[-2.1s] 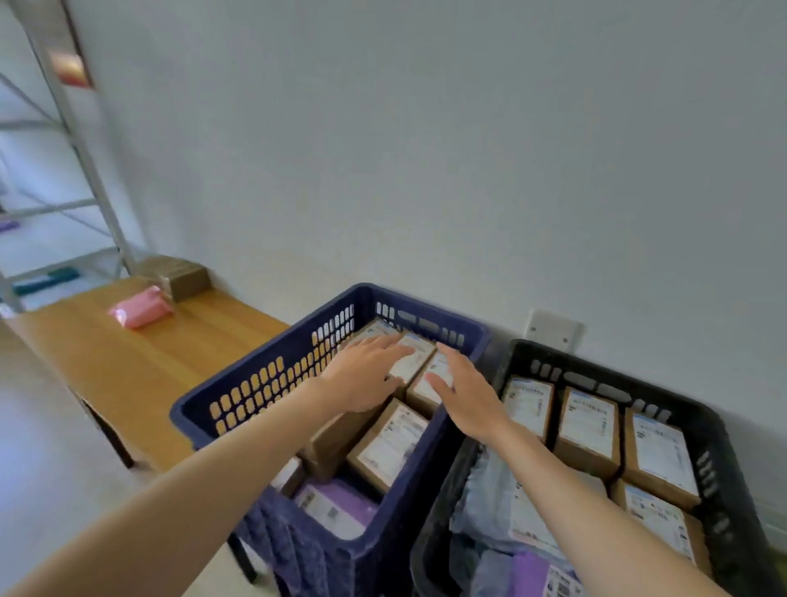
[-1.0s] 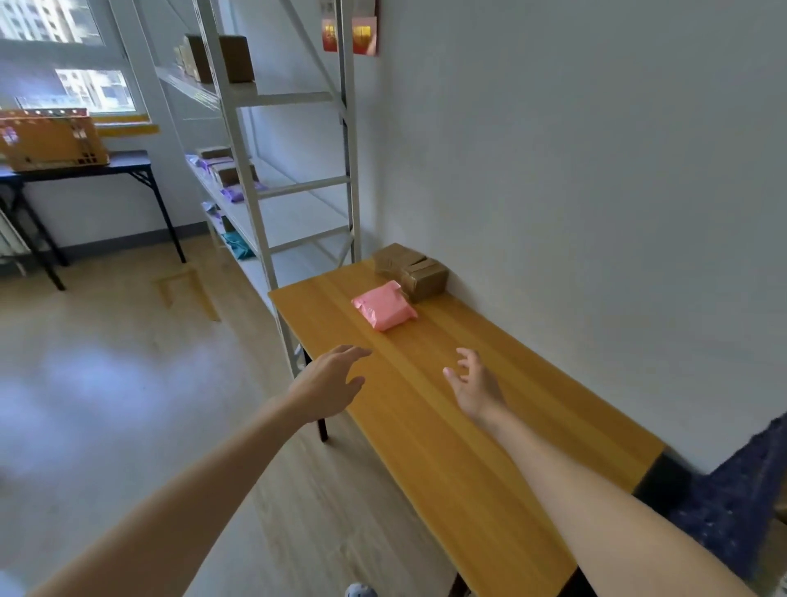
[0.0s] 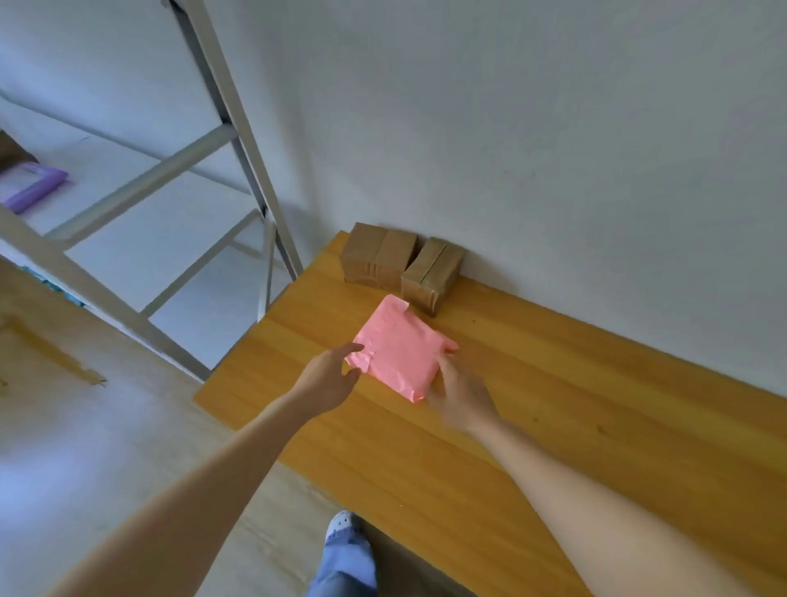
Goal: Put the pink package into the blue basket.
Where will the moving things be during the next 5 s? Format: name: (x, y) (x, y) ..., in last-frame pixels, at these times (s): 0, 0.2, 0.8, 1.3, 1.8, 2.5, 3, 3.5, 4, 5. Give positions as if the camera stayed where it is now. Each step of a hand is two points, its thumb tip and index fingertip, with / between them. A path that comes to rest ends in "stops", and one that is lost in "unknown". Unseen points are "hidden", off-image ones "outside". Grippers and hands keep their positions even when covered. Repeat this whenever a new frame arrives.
pink plastic package: (401, 348) (401, 348) (402, 343) (400, 347) (419, 370) (428, 399) (411, 374) (404, 417) (530, 572) hidden
left hand: (355, 365)/(360, 340) (348, 349)/(359, 329) (347, 341)/(368, 320) (346, 344)/(374, 329) (365, 347)/(398, 309) (374, 407)/(373, 342) (325, 389)/(348, 314) (315, 403)/(355, 338) (424, 537)/(489, 463) unknown
right hand: (420, 380)/(430, 353) (398, 377)/(411, 341) (403, 388)/(397, 341) (395, 384)/(406, 342) (425, 389)/(433, 370) (423, 437)/(456, 417) (401, 417)/(484, 399) (389, 493)/(473, 472) outside unknown

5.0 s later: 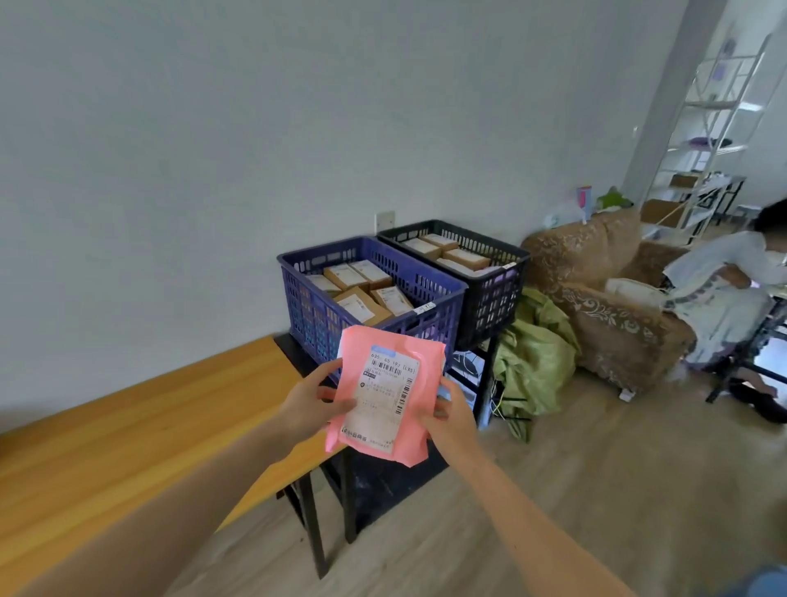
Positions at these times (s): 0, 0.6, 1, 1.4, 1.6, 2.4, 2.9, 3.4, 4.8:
pink plastic package: (387, 394) (438, 296) (423, 257) (411, 265) (410, 269) (426, 301) (425, 306) (425, 304) (431, 302)
left hand: (356, 399)/(347, 359) (412, 310)/(402, 281) (401, 268)/(386, 252) (389, 281)/(371, 267) (390, 293)/(379, 284) (402, 316)/(405, 300) (400, 326)/(409, 316) (388, 326)/(406, 326) (400, 299)/(393, 291)
right hand: (409, 409)/(427, 379) (452, 315)/(464, 287) (440, 271)/(442, 244) (426, 268)/(410, 257) (416, 269)/(399, 265) (416, 309)/(407, 316) (420, 309)/(399, 310) (437, 314)/(409, 318) (421, 311)/(401, 307)

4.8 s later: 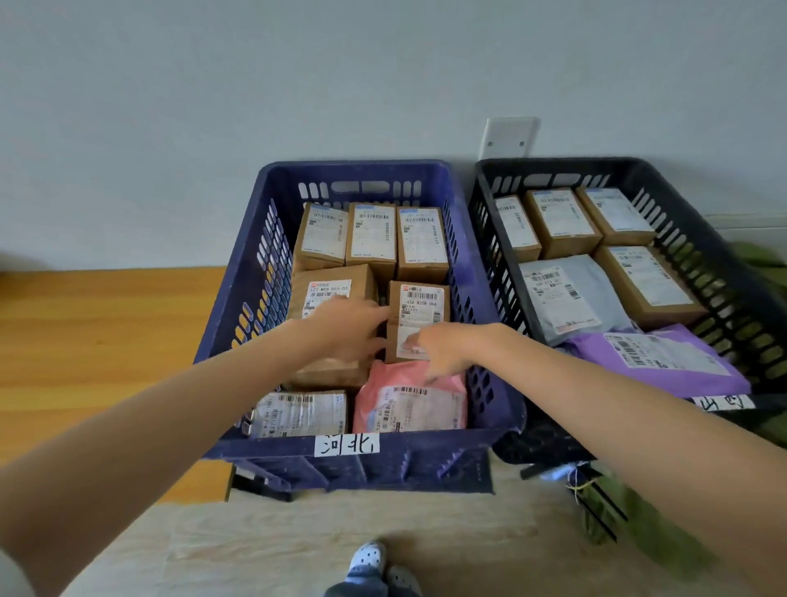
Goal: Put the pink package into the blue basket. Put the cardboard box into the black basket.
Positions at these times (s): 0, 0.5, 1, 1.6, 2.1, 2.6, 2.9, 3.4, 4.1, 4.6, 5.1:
left hand: (389, 339)/(399, 308) (222, 281)/(215, 246) outside outside outside outside outside outside outside outside outside
right hand: (416, 382)/(402, 343) (286, 281)/(278, 245) outside/(2, 257) outside outside outside outside outside outside outside outside

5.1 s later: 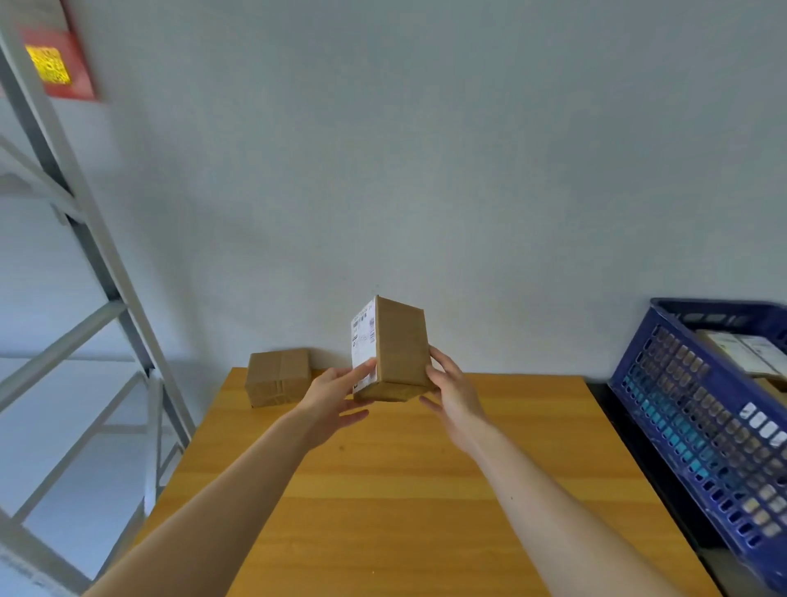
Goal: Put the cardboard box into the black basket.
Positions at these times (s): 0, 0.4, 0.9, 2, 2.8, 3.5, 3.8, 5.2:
narrow cardboard box: (391, 350) (385, 344) (366, 335) (594, 445) outside outside outside outside
left hand: (375, 363)/(363, 373) (378, 360)/(356, 356) (349, 350)/(342, 321) (569, 454)/(570, 407) outside outside outside outside
right hand: (426, 366)/(421, 344) (397, 341)/(391, 355) (370, 354)/(389, 315) (583, 471)/(637, 432) outside outside outside outside

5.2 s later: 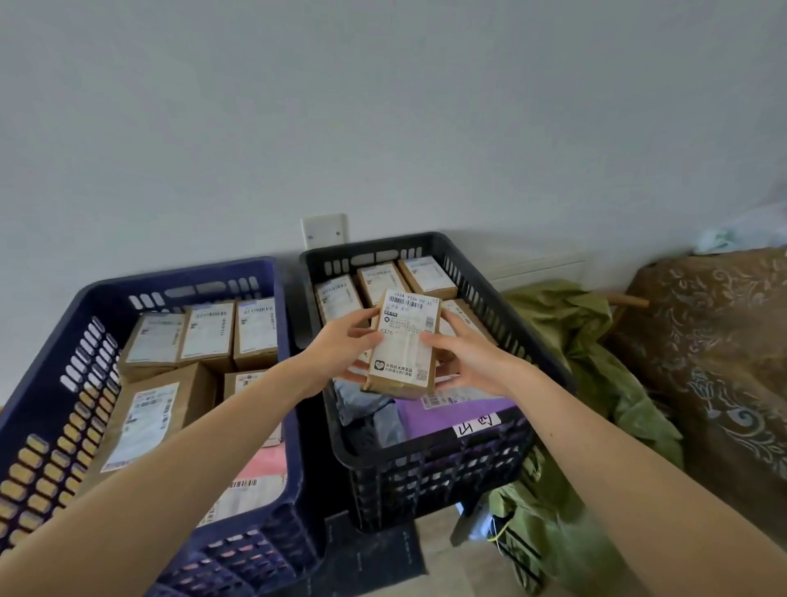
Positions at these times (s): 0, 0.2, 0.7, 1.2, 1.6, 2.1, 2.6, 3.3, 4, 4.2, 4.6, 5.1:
narrow cardboard box: (403, 343) (392, 350) (388, 385) (385, 415) (386, 420) (389, 421) (388, 419) hidden hidden hidden hidden hidden
left hand: (381, 335)/(381, 309) (371, 341)/(373, 310) (364, 382)/(370, 350) (367, 405)/(361, 375) (364, 436)/(367, 391) (363, 429)/(368, 407) (308, 374)/(306, 340) outside outside outside outside outside
right hand: (416, 340)/(425, 309) (408, 346)/(414, 313) (395, 386)/(392, 367) (380, 395)/(390, 390) (394, 436)/(366, 370) (392, 447)/(368, 381) (326, 358)/(315, 325) outside outside outside outside outside

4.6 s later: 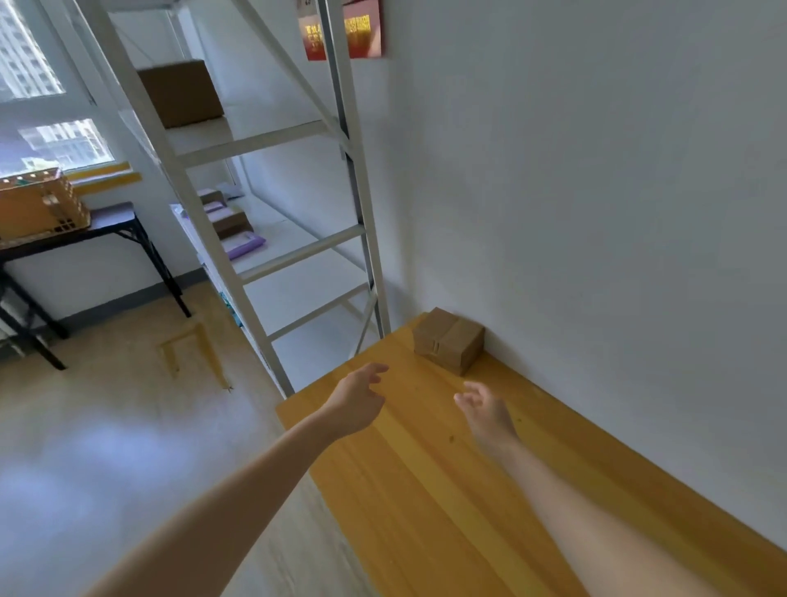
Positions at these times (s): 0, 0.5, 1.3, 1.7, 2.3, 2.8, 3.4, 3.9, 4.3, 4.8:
wide cardboard box: (449, 341) (449, 341) (449, 345) (445, 335) (443, 362) (411, 356) (368, 308) (348, 305) (351, 305) (417, 360)
left hand: (376, 395)/(385, 365) (404, 342)/(405, 325) (421, 331)/(420, 332) (414, 313)/(415, 320) (390, 324)/(401, 335) (371, 356)/(380, 306) (328, 316)/(329, 280) (302, 305)/(309, 283) (301, 300)/(316, 277) (358, 349)/(387, 314)
right hand: (458, 392)/(463, 382) (453, 349)/(462, 348) (455, 343)/(473, 350) (435, 336)/(464, 338) (476, 352)/(491, 377) (431, 342)/(450, 356) (343, 323)/(382, 322) (316, 321)/(341, 301) (317, 330)/(344, 307) (373, 397)/(409, 377)

